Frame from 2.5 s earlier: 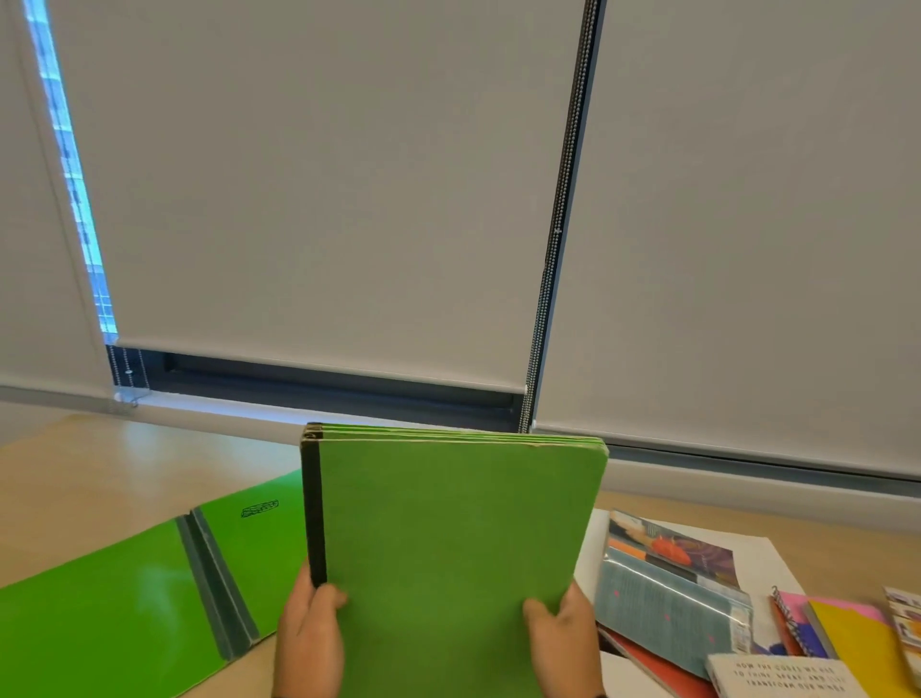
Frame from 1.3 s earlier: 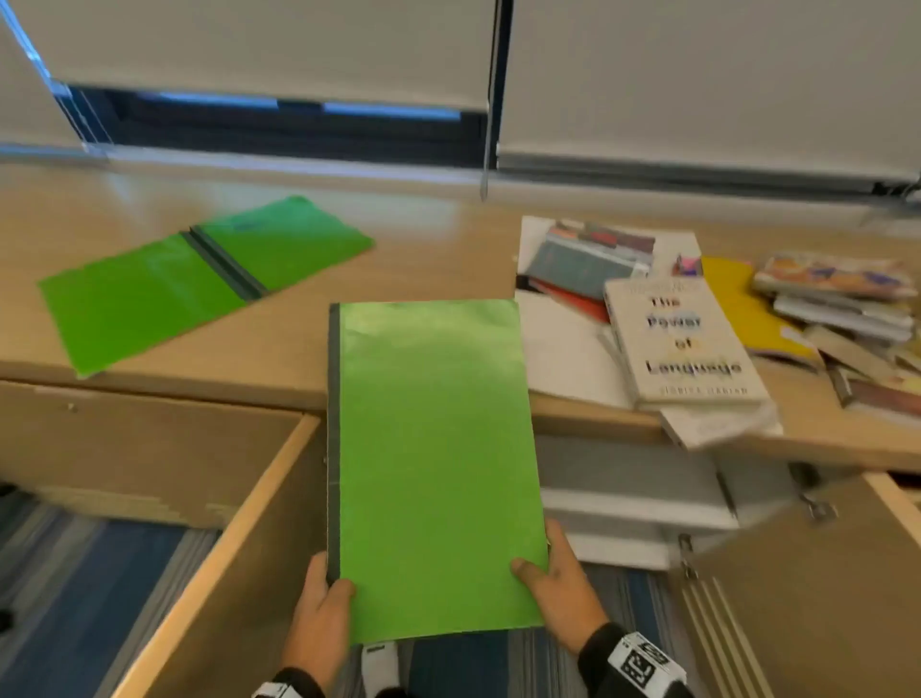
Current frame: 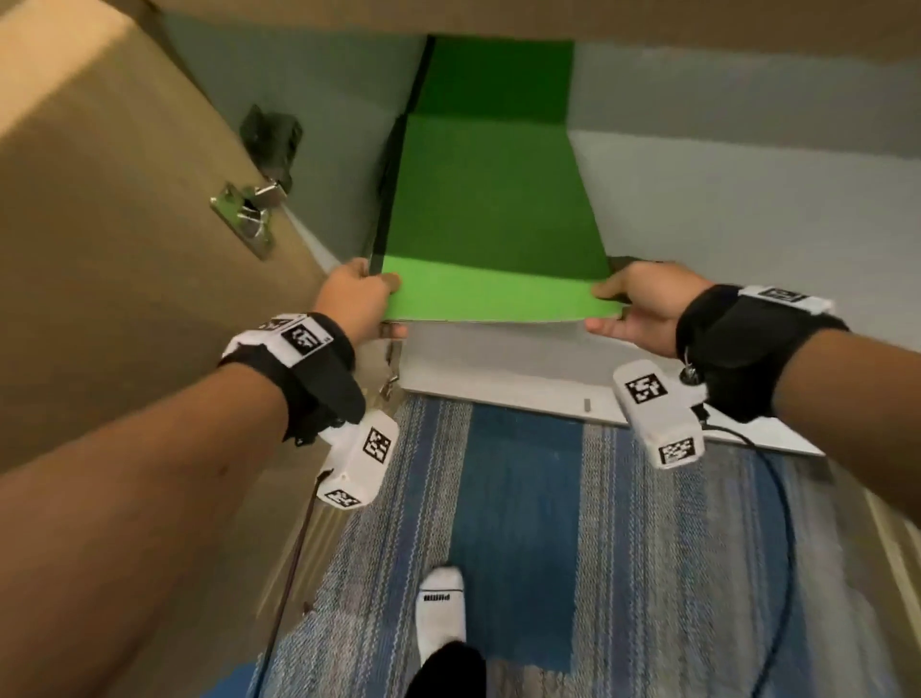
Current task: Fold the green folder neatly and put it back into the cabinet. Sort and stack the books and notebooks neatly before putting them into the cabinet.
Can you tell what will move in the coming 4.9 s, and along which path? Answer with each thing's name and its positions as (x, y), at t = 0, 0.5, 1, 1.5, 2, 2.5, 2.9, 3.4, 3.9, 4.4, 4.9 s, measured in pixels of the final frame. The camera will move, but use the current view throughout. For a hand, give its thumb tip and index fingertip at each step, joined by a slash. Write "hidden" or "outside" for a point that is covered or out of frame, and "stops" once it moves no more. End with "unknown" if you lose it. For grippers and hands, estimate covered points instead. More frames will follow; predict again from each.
stack of green folders with black spines: (492, 209) (480, 127) (477, 114) (461, 132) hidden hidden hidden hidden hidden hidden hidden
right hand: (597, 297)/(583, 279) (551, 194)/(553, 204) (542, 203)/(549, 218) (557, 213)/(549, 230) unknown

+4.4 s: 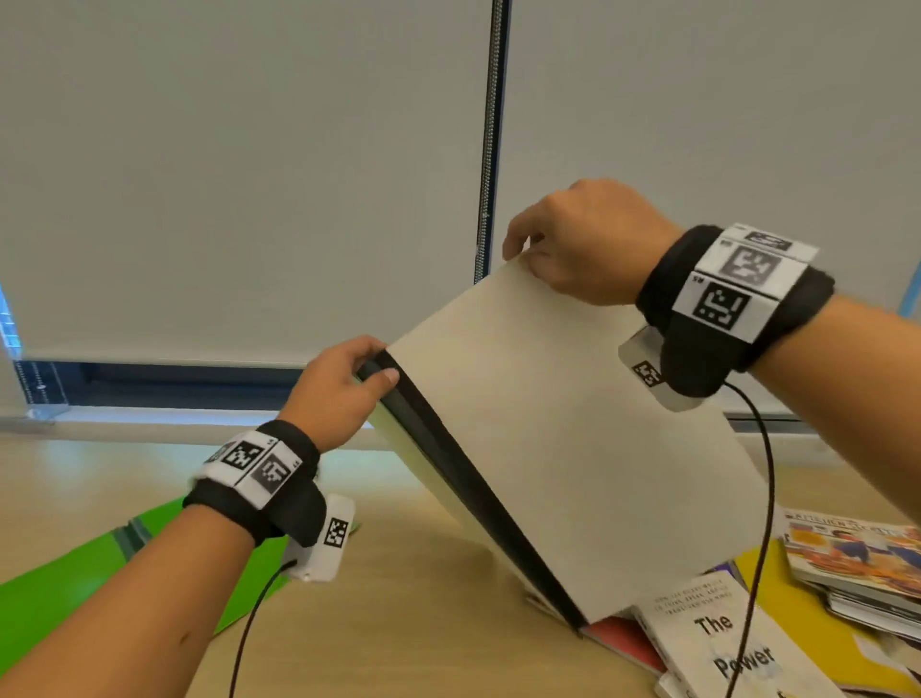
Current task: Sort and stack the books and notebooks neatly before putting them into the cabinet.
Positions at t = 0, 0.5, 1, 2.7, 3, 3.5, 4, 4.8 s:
glossy green folder with grey spine and logo: (101, 576) (101, 576) (101, 576) (101, 576) (101, 576) (101, 576) (127, 583) (57, 657)
white folder with black spine: (568, 446) (434, 514) (417, 551) (421, 477) (387, 495) (380, 564) (374, 621) (374, 621)
left hand: (399, 376)/(407, 366) (281, 382)/(274, 373) (259, 490)/(242, 477) (232, 574)/(250, 498) (267, 537)/(282, 519) (219, 653)/(216, 602) (228, 620)/(212, 603) outside
right hand: (526, 244)/(501, 245) (486, 400)/(495, 360) (450, 423)/(443, 406) (508, 485)/(495, 475) (464, 474)/(463, 427) unknown

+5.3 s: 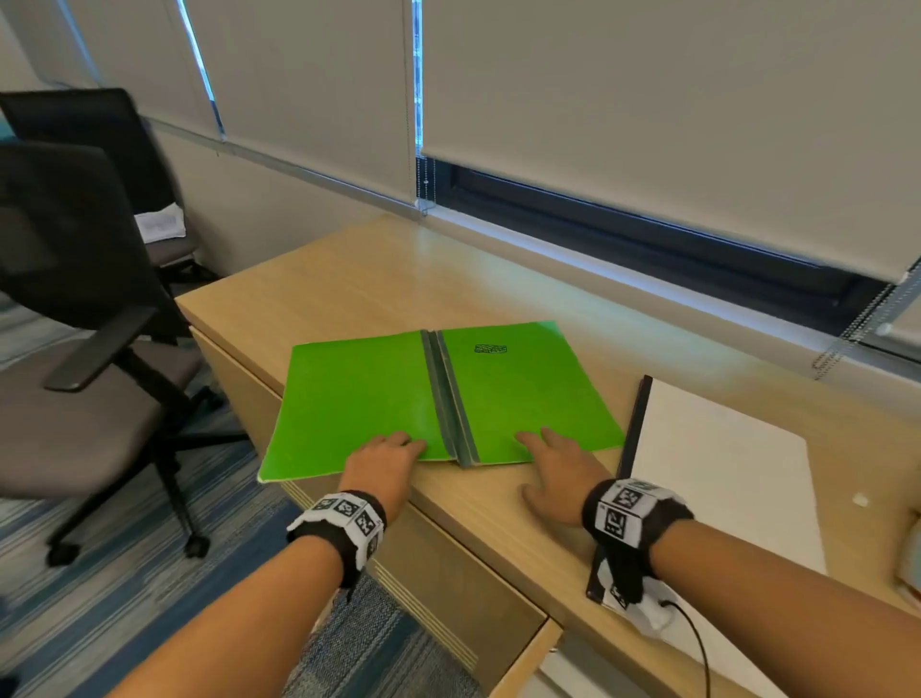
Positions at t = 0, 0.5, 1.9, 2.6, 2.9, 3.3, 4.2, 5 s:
glossy green folder with grey spine and logo: (443, 399) (486, 338) (796, 514) (784, 484) (781, 499) (813, 615) outside outside
white folder with black spine: (717, 504) (717, 504) (717, 504) (717, 504) (701, 632) outside outside outside
left hand: (392, 463)/(424, 431) (399, 374)/(425, 323) (614, 498)/(622, 493) (635, 493)/(624, 488) (635, 491)/(605, 472) (626, 540)/(613, 523) outside outside
right hand: (521, 486)/(517, 427) (539, 407)/(503, 342) (803, 555)/(812, 540) (801, 542)/(819, 530) (822, 561)/(852, 546) (862, 688)/(849, 668) outside outside

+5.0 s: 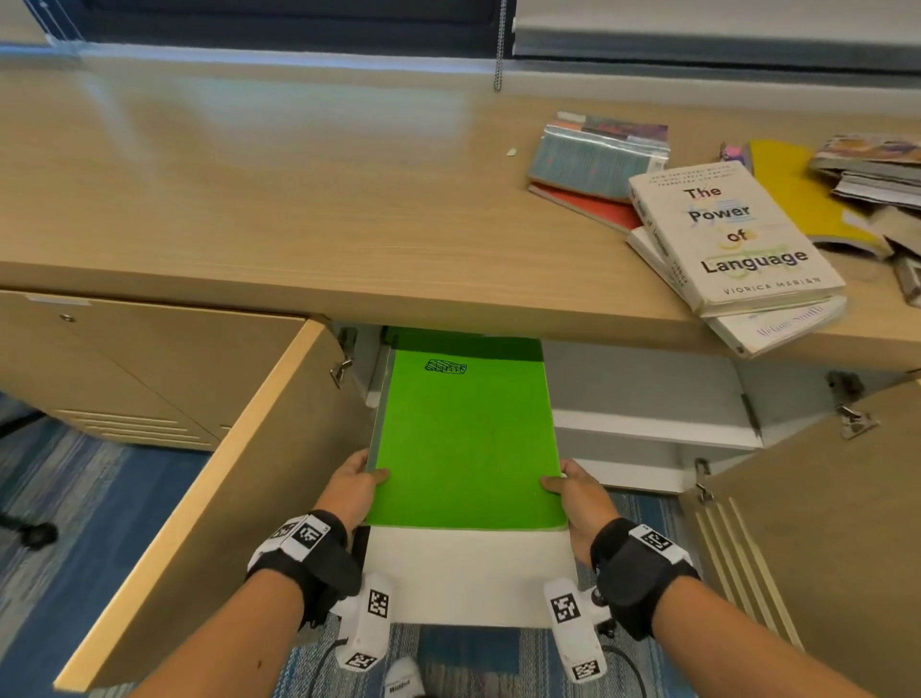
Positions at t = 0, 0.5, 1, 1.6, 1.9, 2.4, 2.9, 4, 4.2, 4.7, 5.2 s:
glossy green folder with grey spine and logo: (466, 429) (450, 376) (449, 329) (439, 323) (440, 299) (438, 304) (438, 324) hidden hidden hidden hidden
white folder with black spine: (463, 568) (449, 449) (448, 374) (437, 356) (432, 332) (421, 334) (436, 340) hidden hidden hidden hidden
The Power of Language book: (734, 235) (734, 235) hidden hidden hidden hidden hidden (715, 251) (709, 252) (586, 210) (483, 152)
left hand: (384, 474)/(383, 454) (389, 396)/(382, 379) (422, 381)/(406, 358) (428, 380)/(412, 364) (431, 382)/(425, 369) (432, 380)/(426, 359) (442, 406)/(447, 403) (682, 291)/(670, 282) (691, 272)/(671, 263) (556, 204)/(549, 196) (503, 159)/(480, 131)
right hand: (542, 485)/(533, 467) (501, 399)/(501, 385) (498, 334)/(498, 331) (480, 353)/(476, 345) (477, 325)/(478, 321) (452, 349)/(449, 327) (432, 397)/(430, 386) (758, 251)/(776, 259) (725, 235)/(755, 261) (624, 201)/(644, 220) (616, 210)/(631, 203)

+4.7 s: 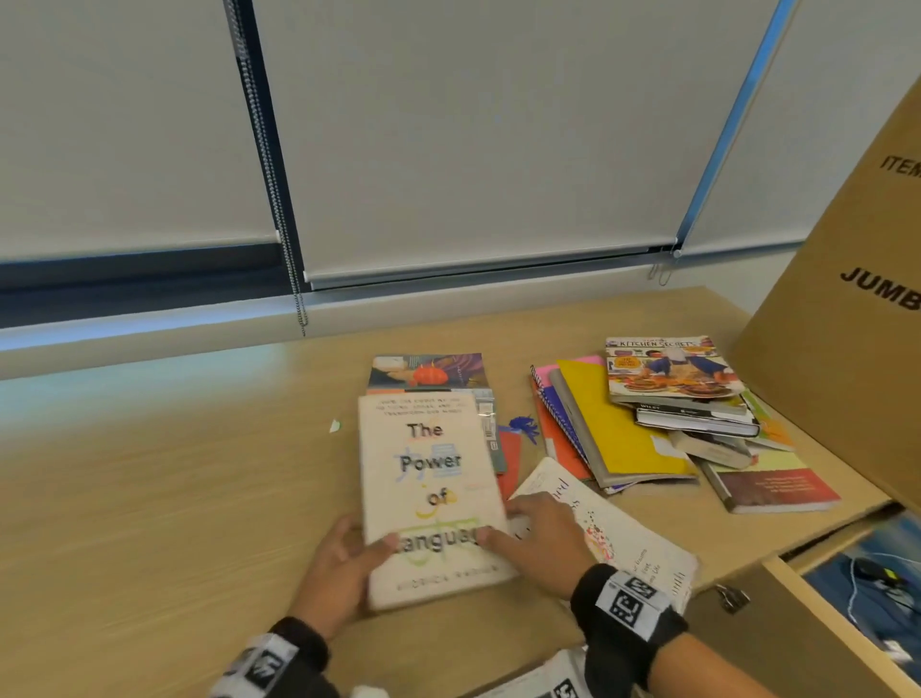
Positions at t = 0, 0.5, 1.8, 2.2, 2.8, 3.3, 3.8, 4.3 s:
The Power of Language book: (435, 496) (299, 434) (301, 437) (301, 437) (301, 437) (301, 437) (303, 436) (211, 414)
Kitchen Secrets book: (669, 367) (669, 367) (699, 365) (716, 339) (555, 358) (256, 614) (270, 618) (237, 586)
left hand: (402, 547)/(390, 526) (324, 471)/(288, 437) (638, 386)/(629, 390) (638, 318)/(640, 333) (463, 367)/(470, 376) (206, 533)/(202, 549) (338, 497)/(349, 434) (265, 483)/(259, 441)
right hand: (476, 531)/(499, 517) (468, 524)/(479, 494) (721, 393)/(716, 397) (733, 371)/(731, 379) (544, 367)/(529, 360) (334, 574)/(321, 543) (390, 597)/(368, 573) (345, 557)/(347, 545)

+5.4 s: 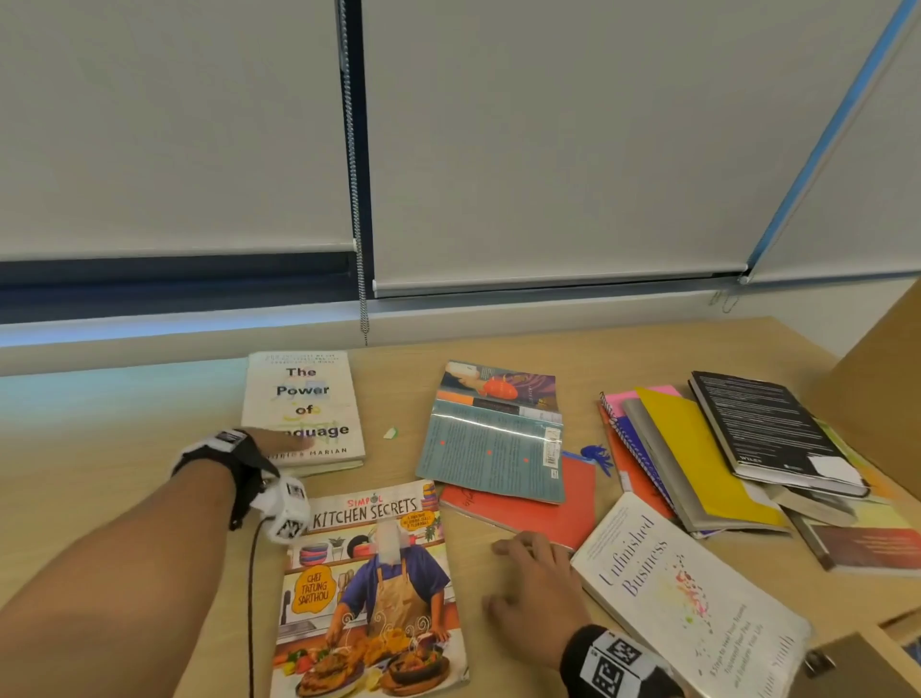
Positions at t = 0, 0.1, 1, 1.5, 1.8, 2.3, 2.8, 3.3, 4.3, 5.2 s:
The Power of Language book: (304, 410) (312, 399) (345, 595) (374, 566) (374, 566) (374, 566) (374, 566) (374, 566) (374, 566) outside
Kitchen Secrets book: (368, 590) (368, 590) (368, 590) (368, 590) (368, 590) (368, 590) (368, 590) (368, 590) (368, 590) outside
teal Ellis Avery paperback: (494, 429) (494, 429) (494, 429) (496, 426) (496, 430) (487, 420) (448, 391) (333, 530) (336, 534) (342, 602)
left hand: (320, 451)/(289, 451) (305, 419)/(287, 434) (332, 676)/(310, 636) (386, 561)/(334, 499) (502, 457)/(484, 437) (522, 383)/(515, 416) (418, 400)/(413, 374) (319, 544)/(306, 509) (326, 554)/(288, 533) (330, 636)/(316, 658)
right hand: (480, 590)/(487, 537) (481, 590)/(489, 538) (387, 568)/(390, 543) (486, 468)/(500, 448) (549, 421)/(565, 423) (541, 400)/(545, 397) (542, 385)/(520, 386) (359, 552)/(359, 517) (384, 557)/(416, 522) (391, 644)/(423, 609)

